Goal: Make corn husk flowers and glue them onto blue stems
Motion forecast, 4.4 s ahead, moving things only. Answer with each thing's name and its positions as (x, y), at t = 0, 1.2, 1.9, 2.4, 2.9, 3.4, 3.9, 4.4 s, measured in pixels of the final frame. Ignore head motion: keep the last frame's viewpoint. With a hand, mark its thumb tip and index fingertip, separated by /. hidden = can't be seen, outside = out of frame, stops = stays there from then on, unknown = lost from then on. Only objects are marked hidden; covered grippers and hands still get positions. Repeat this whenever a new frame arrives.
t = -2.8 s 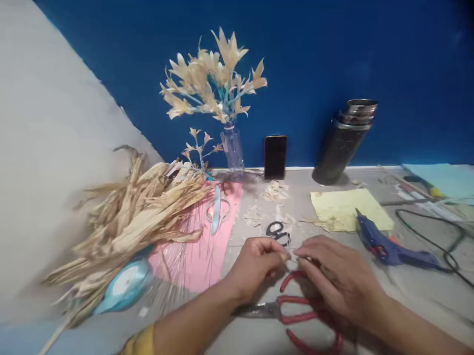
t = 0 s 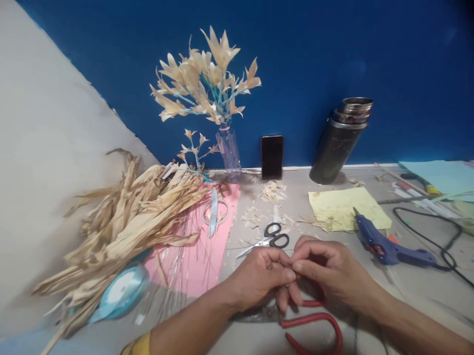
small rolled corn husk flower piece: (290, 265) (289, 265) (294, 266) (294, 261) (292, 257) (288, 258) (276, 248) (270, 246)
left hand: (300, 273)/(296, 277) (301, 268)/(294, 278) (314, 282)/(307, 295) (314, 297)/(302, 276) (297, 263)/(290, 265) (292, 257)/(283, 259) (280, 240)/(273, 248) (275, 235)/(268, 244)
right hand: (291, 262)/(297, 275) (293, 268)/(289, 274) (291, 271)/(310, 278) (293, 265)/(306, 276) (293, 258)/(287, 255) (289, 256)/(289, 261) (300, 198)/(301, 206) (275, 192)/(275, 186)

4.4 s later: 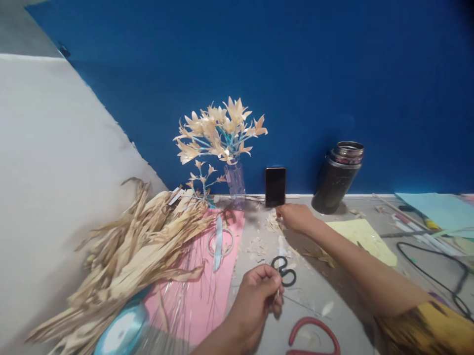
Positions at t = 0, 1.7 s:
small rolled corn husk flower piece: (280, 287) (304, 246)
left hand: (285, 276)/(277, 284) (302, 240)/(301, 242)

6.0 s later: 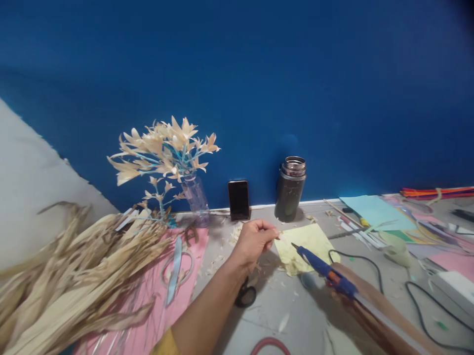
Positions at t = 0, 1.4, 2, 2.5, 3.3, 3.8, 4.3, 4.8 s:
blue hot glue gun: (329, 275) hidden (322, 289) stops
small rolled corn husk flower piece: (279, 234) (295, 287) (296, 284) (296, 280) (289, 273) (298, 274) stops
left hand: (281, 231)/(275, 234) (302, 281)/(290, 280) (303, 282)/(294, 282) (302, 280)/(295, 282) (290, 262)/(285, 268) (296, 271)/(294, 277) (298, 272)/(294, 277) (299, 273)/(298, 282)
right hand: (327, 285)/(323, 286) (301, 281)/(299, 291) (312, 269)/(318, 282) (309, 267)/(315, 279) (316, 257)/(317, 261) (309, 272)/(305, 278) stops

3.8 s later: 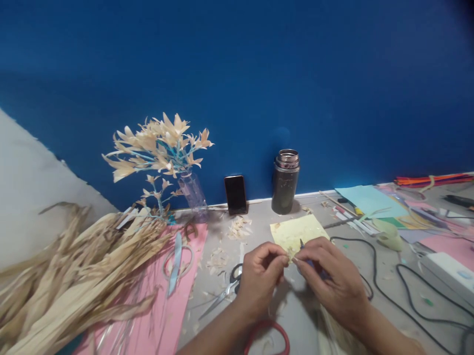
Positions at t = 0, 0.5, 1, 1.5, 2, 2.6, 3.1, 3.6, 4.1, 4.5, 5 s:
small rolled corn husk flower piece: (290, 259) (290, 259) (291, 258) (284, 261) (289, 267) (297, 266) (276, 264) (239, 277) (242, 271) (224, 256) (220, 255)
left hand: (289, 256)/(287, 263) (291, 258)/(287, 263) (292, 258)/(292, 267) (280, 258)/(281, 269) (285, 262)/(292, 278) (299, 270)/(297, 271) (275, 264)/(273, 265) (242, 273)/(237, 277) (243, 272)/(239, 272) (228, 261)/(225, 261) (224, 256)/(221, 258)
right hand: (300, 256)/(297, 262) (298, 257)/(296, 265) (299, 257)/(297, 265) (301, 255)/(295, 256) (296, 264)/(295, 274) (297, 260)/(299, 269) (300, 248)/(298, 254) (290, 259)/(290, 265) (288, 266)/(287, 273) (288, 267)/(288, 273) (246, 244)/(240, 249)

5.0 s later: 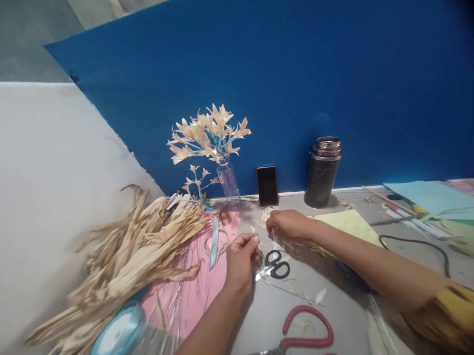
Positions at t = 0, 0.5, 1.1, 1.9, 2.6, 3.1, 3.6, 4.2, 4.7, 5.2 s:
blue hot glue gun: (354, 275) (354, 275) (354, 275) (354, 275) (354, 275) (354, 275) (354, 275) (361, 270) (364, 268) (387, 255)
small rolled corn husk flower piece: (256, 235) (254, 234) (289, 266) (286, 262) (279, 256) (295, 265) (294, 269) (279, 237) (305, 217) (314, 219)
small corn husk petal: (270, 223) (274, 226) (295, 264) (296, 269) (292, 258) (302, 261) hidden hidden hidden hidden
left hand: (261, 236)/(257, 239) (261, 236)/(257, 242) (294, 267)/(285, 267) (291, 263)/(284, 265) (284, 255)/(275, 257) (296, 263)/(286, 267) (297, 272)/(290, 274) (283, 237)/(276, 241) (306, 204)/(306, 209) (317, 212)/(312, 212)
right hand: (279, 230)/(273, 234) (277, 229)/(278, 232) (307, 269)/(294, 269) (300, 271)/(305, 284) (300, 267)/(308, 273) (295, 261)/(302, 271) (301, 289)/(289, 250) (381, 284)/(359, 263) (388, 285)/(365, 274) (393, 269)/(375, 259)

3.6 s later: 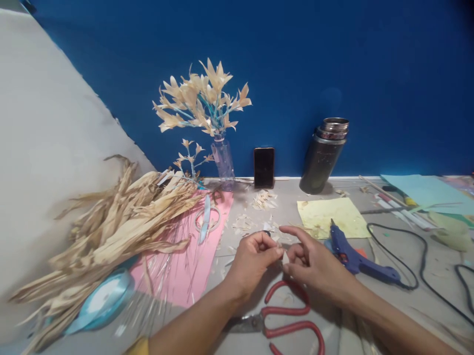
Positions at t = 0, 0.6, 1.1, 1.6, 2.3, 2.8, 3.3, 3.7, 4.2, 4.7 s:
blue hot glue gun: (351, 256) (349, 252) (360, 250) (380, 233) (367, 232) (368, 237) (367, 239) (368, 239) (369, 239) (374, 242)
small rolled corn husk flower piece: (282, 248) (270, 218) (298, 202) (307, 204) (320, 207) stops
left hand: (285, 252)/(278, 254) (274, 219)/(266, 222) (301, 189)/(299, 195) (310, 197)/(306, 197) (323, 202)/(321, 200) (327, 202)/(318, 200) (325, 202)/(319, 199) (331, 202)/(320, 200) stops
right hand: (287, 267)/(278, 232) (361, 266)/(344, 246) (368, 267)/(348, 256) (377, 253)/(360, 243) (360, 255)/(349, 247) (360, 257)/(346, 244) (361, 260)/(346, 249) (361, 259)/(345, 248) (360, 260)/(349, 258) (364, 261)/(350, 252)

